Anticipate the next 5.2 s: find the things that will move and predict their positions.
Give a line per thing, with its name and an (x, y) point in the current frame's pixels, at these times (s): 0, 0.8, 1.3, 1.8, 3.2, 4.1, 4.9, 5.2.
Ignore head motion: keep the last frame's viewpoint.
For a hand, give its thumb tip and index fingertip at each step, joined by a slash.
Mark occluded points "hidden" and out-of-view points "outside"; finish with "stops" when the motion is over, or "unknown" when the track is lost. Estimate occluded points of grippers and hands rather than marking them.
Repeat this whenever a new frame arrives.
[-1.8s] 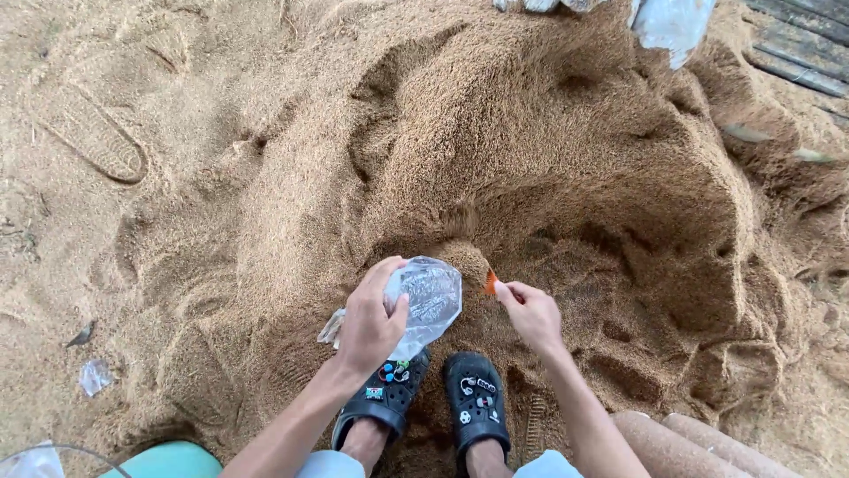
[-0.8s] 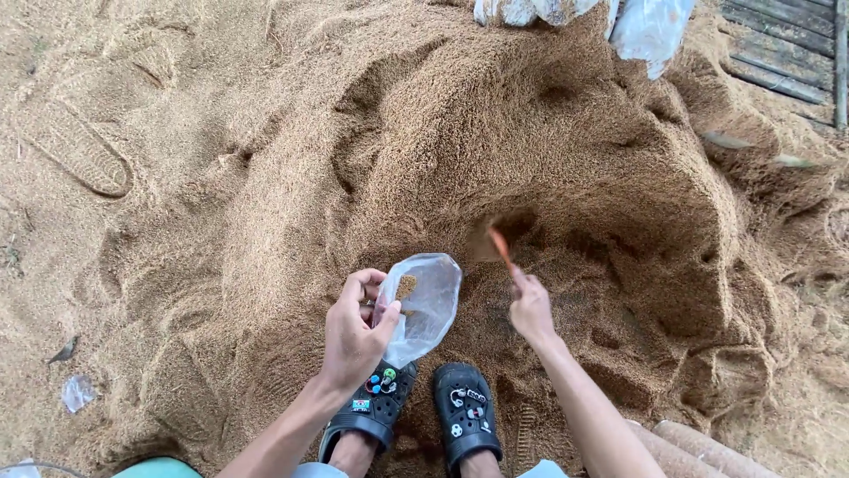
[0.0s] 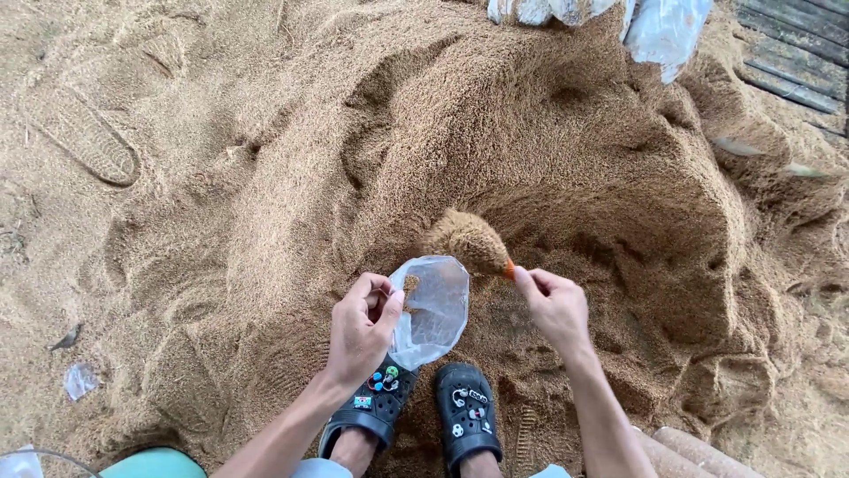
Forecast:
orange plastic spoon: (499, 262) (550, 233) (524, 260) (518, 262) (488, 288) (538, 215) (497, 270) (507, 261)
left hand: (401, 294)/(404, 301) (400, 293)/(399, 296) (390, 304)/(397, 288) (396, 312)/(413, 272) (395, 315)/(427, 299) (395, 311)/(413, 273) (397, 317)/(405, 271) (395, 315)/(402, 265)
right hand: (518, 271)/(514, 290) (542, 280)/(546, 259) (531, 296)/(523, 294) (536, 268)/(532, 299) (494, 306)/(486, 306) (559, 268)/(553, 248) (513, 300)/(503, 301) (530, 283)/(524, 303)

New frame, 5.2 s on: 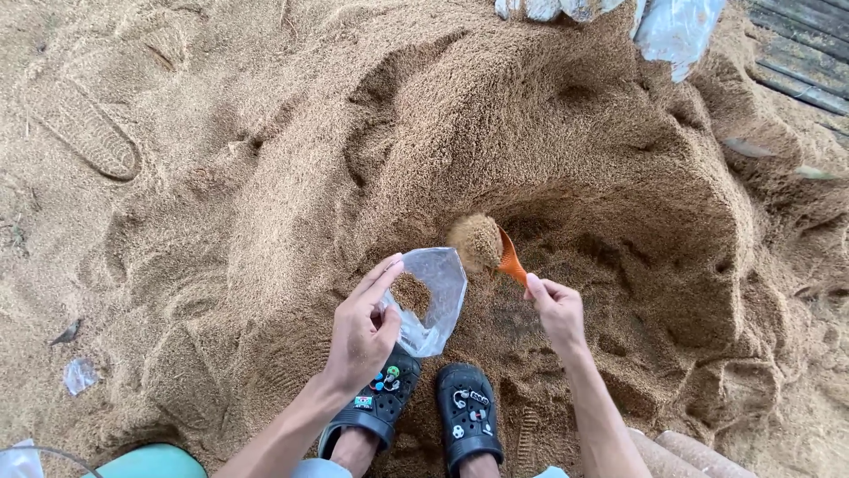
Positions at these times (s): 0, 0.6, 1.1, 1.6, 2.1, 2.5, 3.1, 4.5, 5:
clear plastic bag: (426, 300) (414, 293) (418, 294) (416, 303) (409, 292) (404, 294) (435, 305) (504, 295) (487, 318)
orange plastic spoon: (508, 259) (547, 228) (490, 294) (480, 282) (451, 310) (490, 279) (705, 315) hidden (647, 151)
left hand: (393, 312)/(401, 262) (380, 308)/(391, 261) (379, 309)/(397, 265) (382, 312)/(396, 265) (374, 307)/(385, 260) (379, 317)/(379, 265) (402, 333)/(412, 287) (461, 310)/(486, 270) (445, 333)/(467, 290)
right hand: (531, 281)/(524, 301) (561, 279)/(551, 273) (497, 307)/(492, 314) (503, 300)/(503, 299) (474, 331)/(464, 324) (511, 308)/(511, 299) (677, 344)/(691, 329) (647, 230)/(643, 222) (645, 194)/(643, 167)

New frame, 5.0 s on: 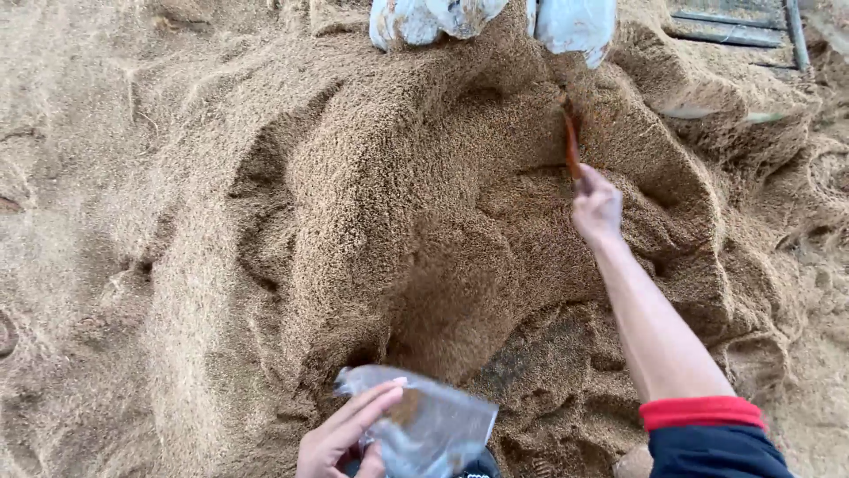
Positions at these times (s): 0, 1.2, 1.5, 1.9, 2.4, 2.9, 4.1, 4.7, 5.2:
clear plastic bag: (427, 422) (402, 415) (394, 403) (391, 403) (387, 403) (395, 397) (408, 407) (406, 415) (402, 414)
orange plastic spoon: (572, 143) (452, 250) (385, 53) (407, 111) (431, 174) hidden (526, 204) (506, 197) (491, 191)
left hand: (381, 458)/(394, 396) (369, 445)/(392, 390) (361, 434)/(383, 377) (355, 435)/(377, 376) (353, 440)/(381, 396) (364, 431)/(381, 425) (374, 442)/(397, 438) (378, 448)/(400, 443) (370, 446)/(391, 432)
right hand: (582, 191)/(573, 162) (507, 250)/(476, 240) (453, 57)/(450, 68) (449, 157)/(428, 154) (485, 174)/(470, 170) (511, 221)/(469, 202) (561, 239)/(551, 252) (519, 285)/(510, 296) (503, 224)/(494, 202)

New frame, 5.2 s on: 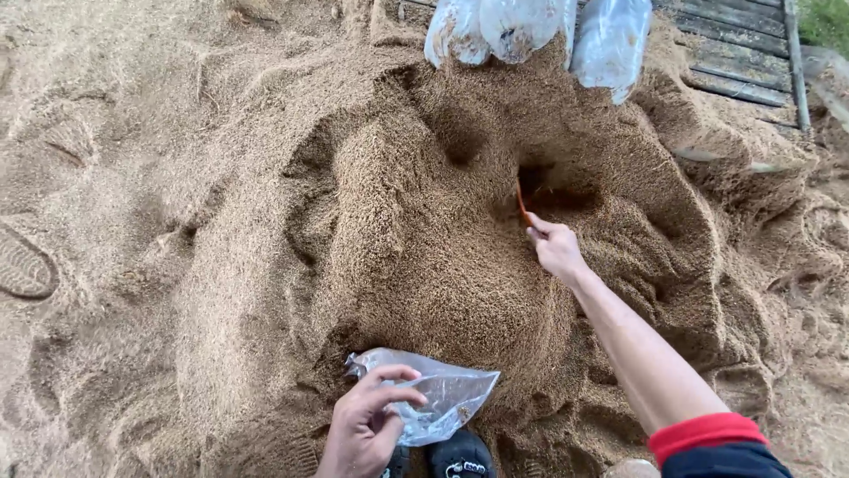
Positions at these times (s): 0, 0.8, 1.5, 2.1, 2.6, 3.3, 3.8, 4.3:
clear plastic bag: (432, 394) (402, 412) (415, 410) (412, 437) (422, 430) (396, 404) outside outside
orange plastic spoon: (523, 203) (506, 282) outside (422, 467) (442, 438) (450, 471) outside (393, 431)
left hand: (399, 421)/(423, 409) (341, 414)/(370, 420) (373, 412)/(362, 385) (375, 469)/(368, 409) (365, 438)/(379, 382) (335, 411)/(345, 395) outside/(359, 448) outside
right hand: (531, 234)/(524, 214) (560, 300)/(544, 287) outside outside (488, 471)/(496, 455) outside outside outside

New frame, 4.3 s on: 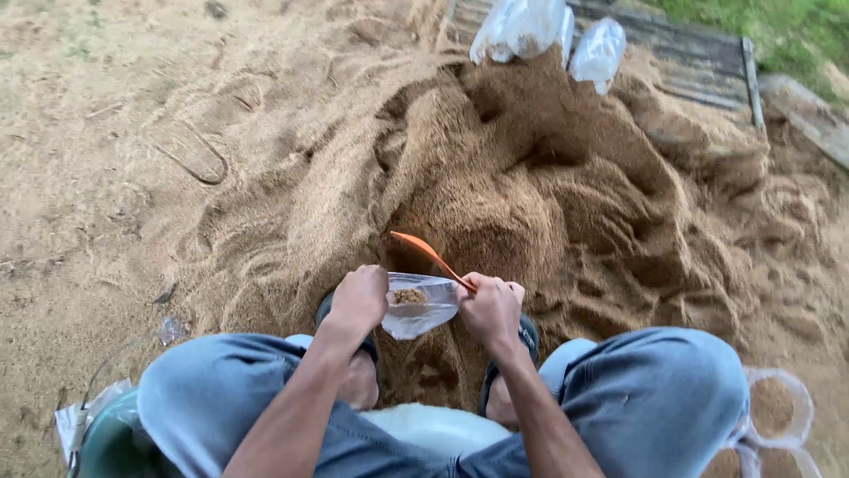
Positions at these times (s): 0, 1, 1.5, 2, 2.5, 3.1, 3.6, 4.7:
clear plastic bag: (418, 303) (427, 271) (433, 268) (430, 276) (431, 261) stops
orange plastic spoon: (430, 255) (490, 279) (475, 290) (488, 252) (468, 225) (504, 277) (498, 244) (467, 288)
left hand: (373, 296)/(381, 295) (384, 276)/(396, 254) (390, 276)/(404, 240) (393, 280)/(401, 257) (396, 276)/(406, 254) (394, 277)/(402, 241) (395, 271)/(399, 238) (406, 291)/(396, 238)
right hand: (460, 290)/(461, 296) (488, 312)/(478, 313) (480, 310)/(472, 311) (499, 263)/(494, 280) (491, 254)/(490, 238) (502, 305)/(504, 301) (503, 260)/(502, 267) (476, 305)/(475, 311)

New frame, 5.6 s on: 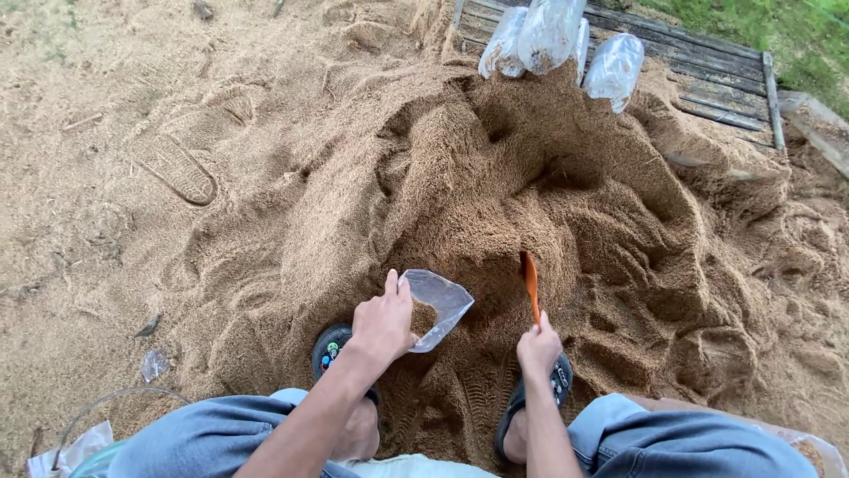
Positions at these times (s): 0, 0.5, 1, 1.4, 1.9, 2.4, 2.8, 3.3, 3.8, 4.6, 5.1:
orange plastic spoon: (532, 284) (498, 324) (501, 282) (448, 282) (480, 318) (481, 296) (475, 274) (438, 353) (514, 282) (499, 275) (518, 298)
left hand: (412, 343)/(399, 280) (407, 345)/(394, 276) (408, 341)/(394, 274) (410, 339)/(392, 277) (409, 331)/(394, 272) (407, 331)/(393, 271) (407, 330)/(396, 271) (406, 333)/(389, 269) (407, 332)/(388, 271) (385, 300)/(391, 272) (386, 297)/(392, 275)
right hand: (533, 327)/(536, 312) (504, 349)/(494, 345) (516, 295)/(511, 314) (488, 302)/(484, 295) (486, 340)/(483, 335) (496, 313)/(492, 325) (501, 292)/(499, 295) (468, 367)/(461, 359) (523, 319)/(524, 313) (515, 289)/(511, 299) (517, 334)/(518, 326)

